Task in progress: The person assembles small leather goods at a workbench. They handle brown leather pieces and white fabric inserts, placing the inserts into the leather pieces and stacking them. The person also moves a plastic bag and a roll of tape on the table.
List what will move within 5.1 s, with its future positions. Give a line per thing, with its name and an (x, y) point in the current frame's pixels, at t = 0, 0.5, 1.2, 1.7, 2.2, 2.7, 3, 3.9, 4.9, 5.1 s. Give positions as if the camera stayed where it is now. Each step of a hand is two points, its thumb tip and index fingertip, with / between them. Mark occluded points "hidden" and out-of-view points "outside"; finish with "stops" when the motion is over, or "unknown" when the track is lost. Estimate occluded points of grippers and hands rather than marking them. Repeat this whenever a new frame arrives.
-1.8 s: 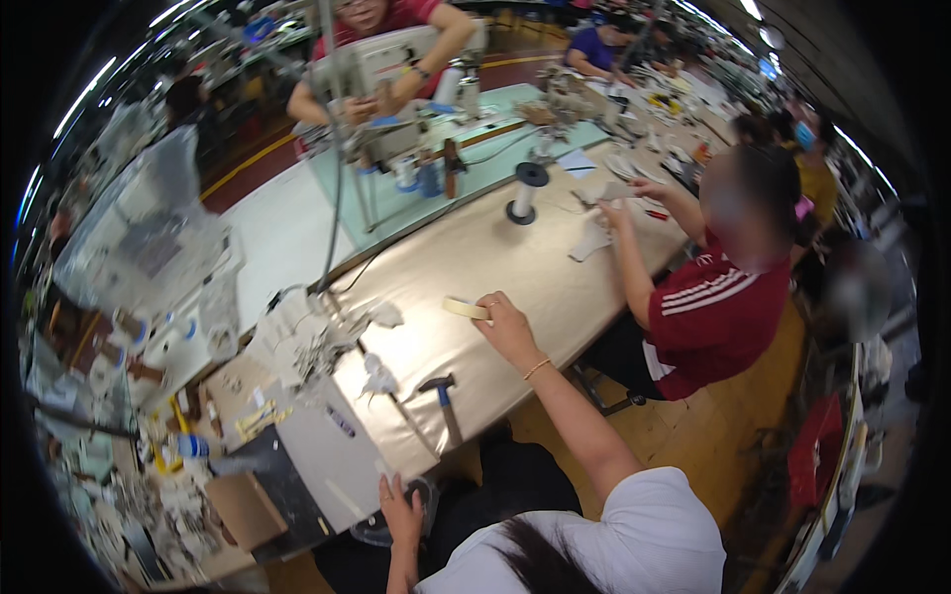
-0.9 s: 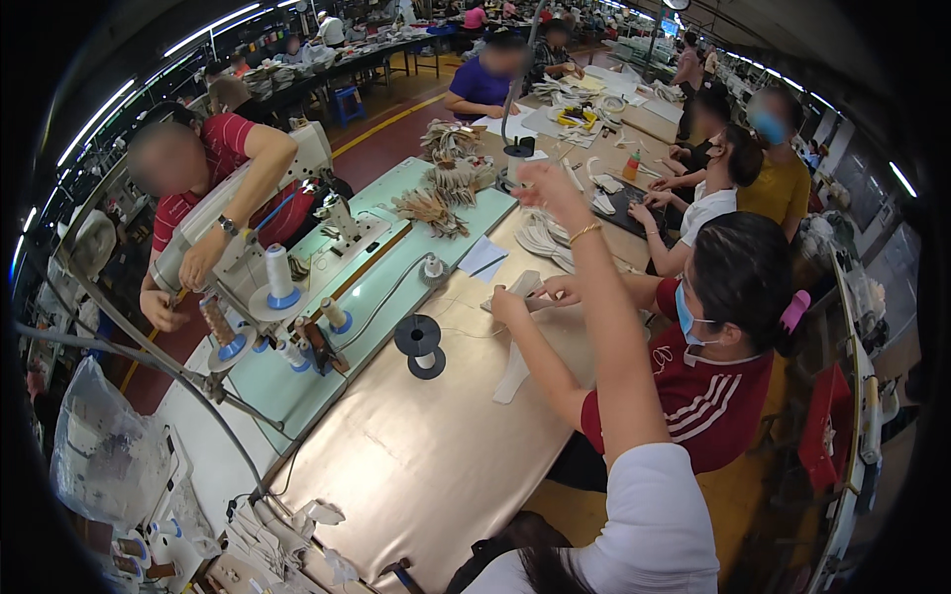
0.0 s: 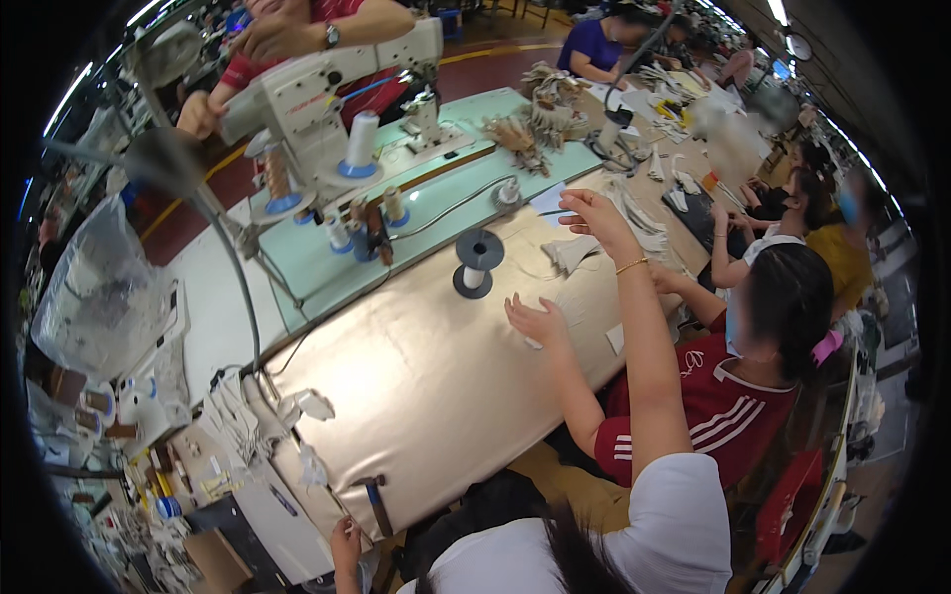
left hand: (360, 531)/(350, 521) (406, 582)/(400, 578) outside outside (221, 573)/(199, 566) (226, 569)/(201, 561) (231, 573)/(208, 560) (222, 569)/(201, 551) (213, 560)/(197, 540) (210, 561)/(197, 541)
right hand: (556, 199)/(552, 196) (463, 244)/(459, 234) outside outside (372, 589)/(359, 570) (348, 569)/(339, 549) (343, 562)/(336, 542) (315, 565)/(303, 548) (275, 566)/(266, 553) (288, 560)/(290, 552)

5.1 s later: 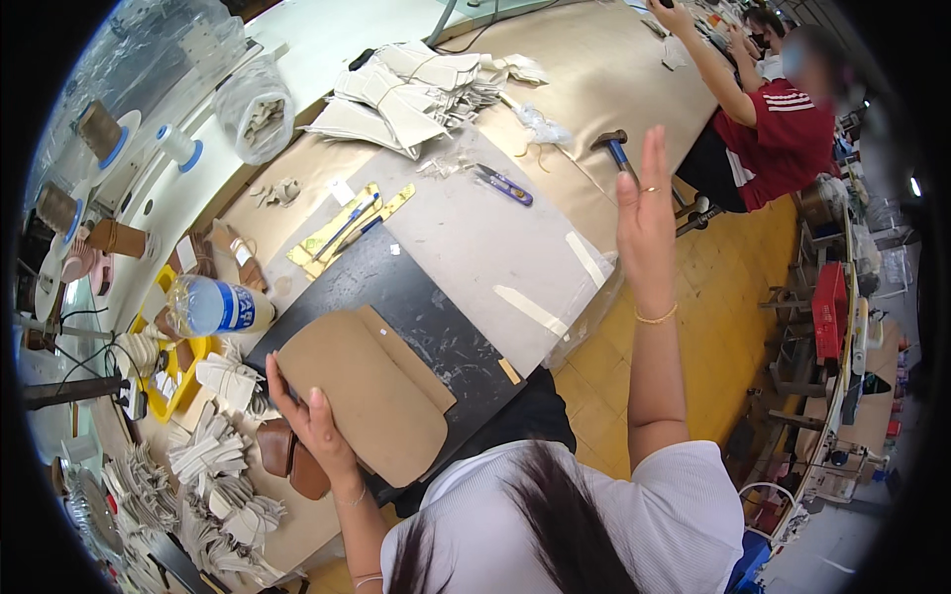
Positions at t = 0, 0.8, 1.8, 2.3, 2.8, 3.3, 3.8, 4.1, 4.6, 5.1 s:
banded bundle of long white fabric pieces: (351, 123) (351, 123) (333, 121) (355, 133) (374, 126) (346, 129) (318, 110) (324, 128) (332, 143) (331, 143)
banded bundle of long white fabric pieces: (395, 107) (395, 107) (388, 117) (414, 63) (497, 34) (486, 35) (351, 151) (358, 146) stops
left hand: (316, 388)/(274, 355) (360, 151)/(356, 159) (360, 126)/(361, 128) (352, 120)/(355, 121) (347, 103)/(358, 105) (324, 108)/(337, 110) (333, 98)/(345, 118) (347, 109)/(348, 127) stops
right hand: (617, 181)/(640, 137) (386, 88)/(405, 85) (368, 118)/(396, 75) (401, 41)/(395, 57) (501, 4)/(463, 24) (491, 6)/(456, 31) (344, 132)/(352, 112) (396, 110)/(403, 107) (396, 104)/(403, 99) (385, 115)/(399, 110)

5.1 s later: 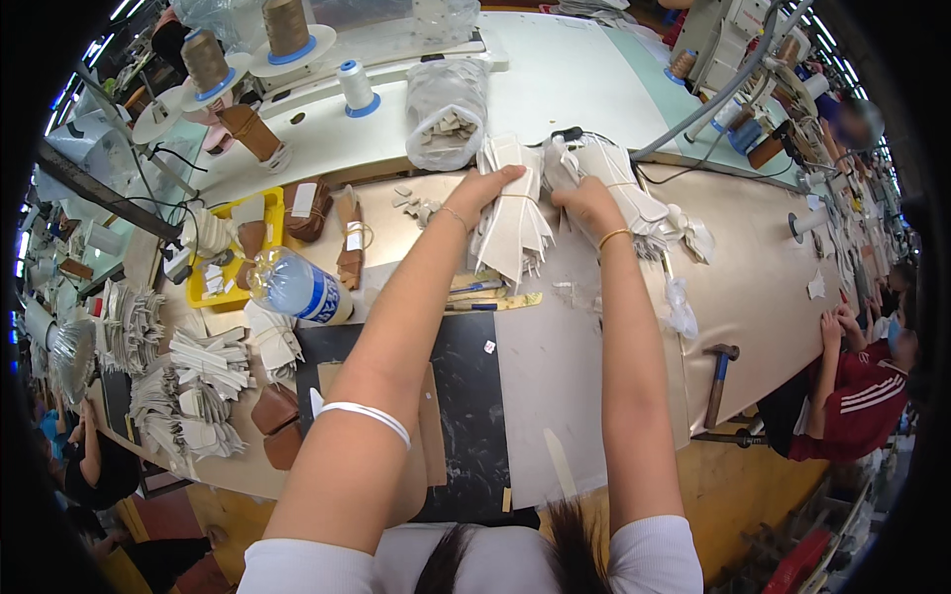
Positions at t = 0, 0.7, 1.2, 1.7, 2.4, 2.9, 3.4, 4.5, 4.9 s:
banded bundle of long off-white fabric pieces: (565, 178) (616, 184) (569, 202) hidden hidden hidden (571, 201) stops
stack of short white fabric inserts: (210, 438) (210, 438) (210, 438) (210, 438) (220, 421) (218, 491) (301, 443) (340, 415) (281, 308)
yellow rubber band: hidden hidden hidden hidden hidden (216, 492) (323, 428) (376, 464) (437, 487)
left hand: (522, 167)/(512, 177) (536, 170)/(517, 173) (546, 172)/(494, 147) (358, 514)/(347, 464) (240, 420)/(197, 410) (173, 504)/(198, 447) (205, 438)/(308, 395) (294, 388)/(341, 358) (242, 299)/(271, 255)
right hand: (555, 198)/(569, 200) (604, 159)/(604, 159) (587, 162)/(602, 146) (570, 421)/(564, 320) (376, 461)/(358, 430) (346, 478)/(330, 451) (346, 498)/(318, 441) (397, 528)/(408, 517) (441, 492)/(450, 491)

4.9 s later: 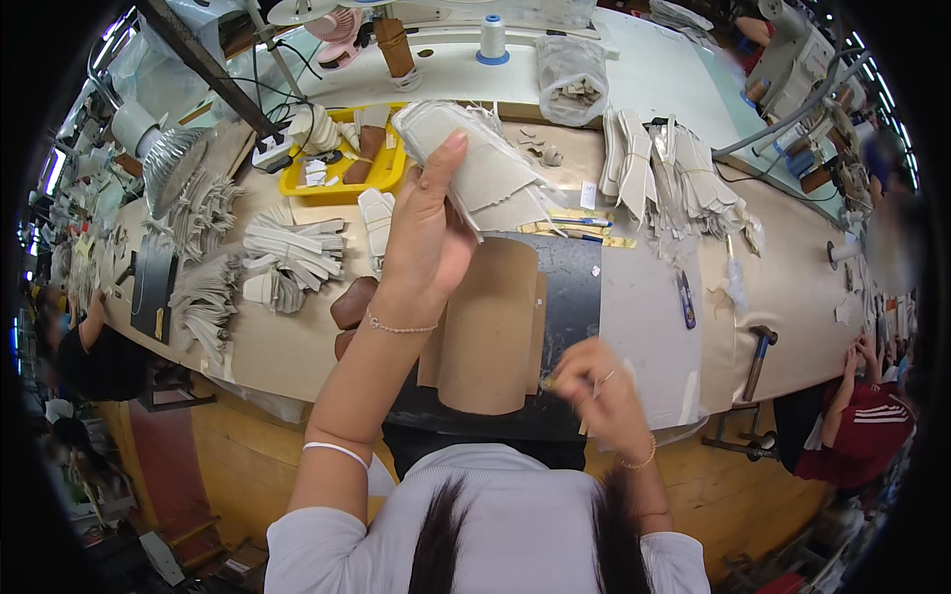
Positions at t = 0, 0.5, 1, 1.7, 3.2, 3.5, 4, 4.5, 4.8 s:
stack of short white fabric inserts: (473, 166) (558, 206) (600, 220) (596, 234) (708, 316) (707, 317) (690, 302) (627, 306) (622, 307)
thin stack of short white fabric inserts: hidden hidden hidden (568, 248) (627, 362) stops
yellow rubber band: (547, 383) (633, 307) (633, 307) (633, 307) (633, 307) (633, 303) hidden hidden hidden
left hand: (457, 138)/(469, 124) (533, 174)/(527, 161) (561, 205)/(573, 199) (600, 263)/(569, 201) (633, 357)/(638, 341) (628, 308)/(628, 287) (631, 280)/(629, 280) (538, 189)/(536, 188) (564, 211)/(559, 187)
right hand: (561, 379)/(569, 379) (650, 302)/(667, 283) (560, 317)/(624, 235) (627, 263)/(639, 243) (721, 317)/(708, 311) (720, 316)/(708, 309) (704, 301)/(692, 294) (641, 297)/(637, 289) (645, 300)/(645, 282)

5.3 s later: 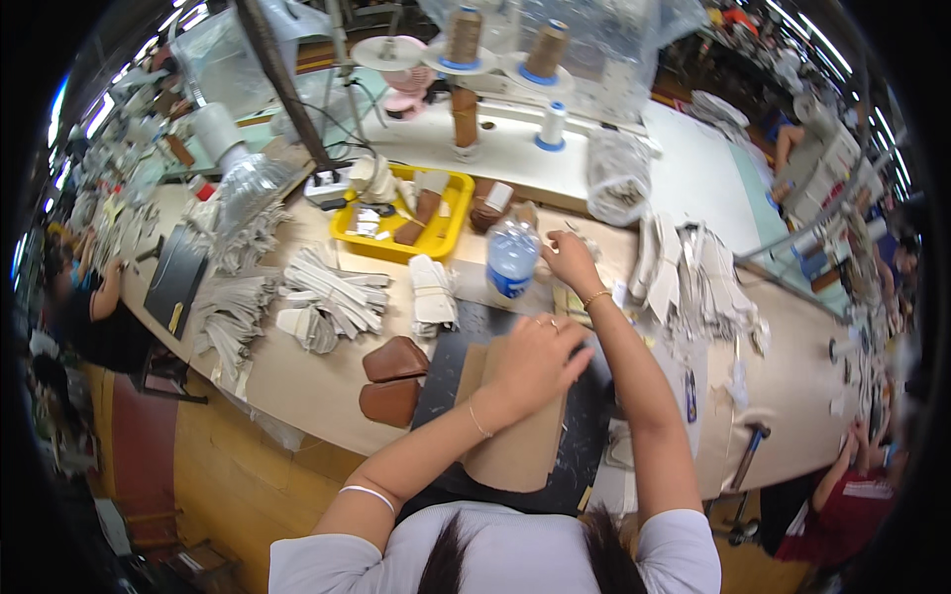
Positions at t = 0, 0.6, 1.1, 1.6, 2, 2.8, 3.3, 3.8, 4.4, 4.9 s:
narrow brown leather bundle with white label: (528, 215) (570, 165) (405, 131) (423, 207) (419, 203) (422, 214) stops
left hand: (586, 355)/(578, 343) (513, 178)/(495, 152) (401, 108)/(417, 118) (444, 201)/(422, 186) (431, 203)/(422, 188) (394, 283)/(388, 255) (377, 384)/(366, 372) (373, 406)/(361, 391) (366, 403)/(357, 392) (362, 399)/(355, 382)
right hand: (537, 248)/(549, 244) (570, 172)/(579, 172) (517, 193)/(521, 198) (541, 273)/(550, 269) (548, 264)/(555, 263) (574, 273)/(567, 255) (595, 300)/(597, 279) (693, 423)/(691, 412) (627, 397)/(646, 391) (625, 400)/(642, 379)

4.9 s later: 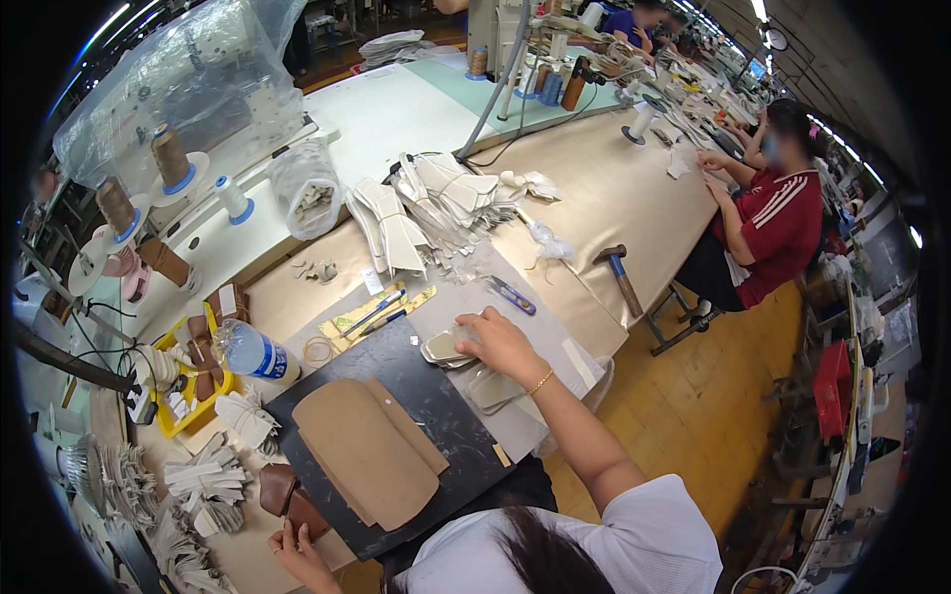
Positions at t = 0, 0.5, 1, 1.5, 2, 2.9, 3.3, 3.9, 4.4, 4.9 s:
single brown leather piece: (305, 514) (305, 514) (306, 514) (292, 524) (358, 475) (358, 476) (362, 472) (364, 468) (305, 484) (280, 519)
single white fabric insert: hidden hidden hidden hidden hidden (454, 339) (472, 325) (410, 373) (424, 352) (421, 354)
left hand: (300, 528)/(285, 521) (302, 528)/(291, 527) (310, 533)/(302, 536) (286, 545)/(275, 544) (337, 474)/(342, 472) (340, 483)/(343, 475) (343, 474)/(350, 472) (348, 474)/(355, 472) (285, 494)/(287, 487) (262, 521)/(265, 516)
right hand: (461, 349)/(460, 320) (461, 349)/(461, 324) (462, 350)/(455, 325) (458, 357)/(457, 326) (459, 343)/(466, 328) (459, 343)/(464, 329) (463, 323)/(476, 312) (415, 372)/(410, 341) (435, 354)/(430, 330) (432, 353)/(425, 328)

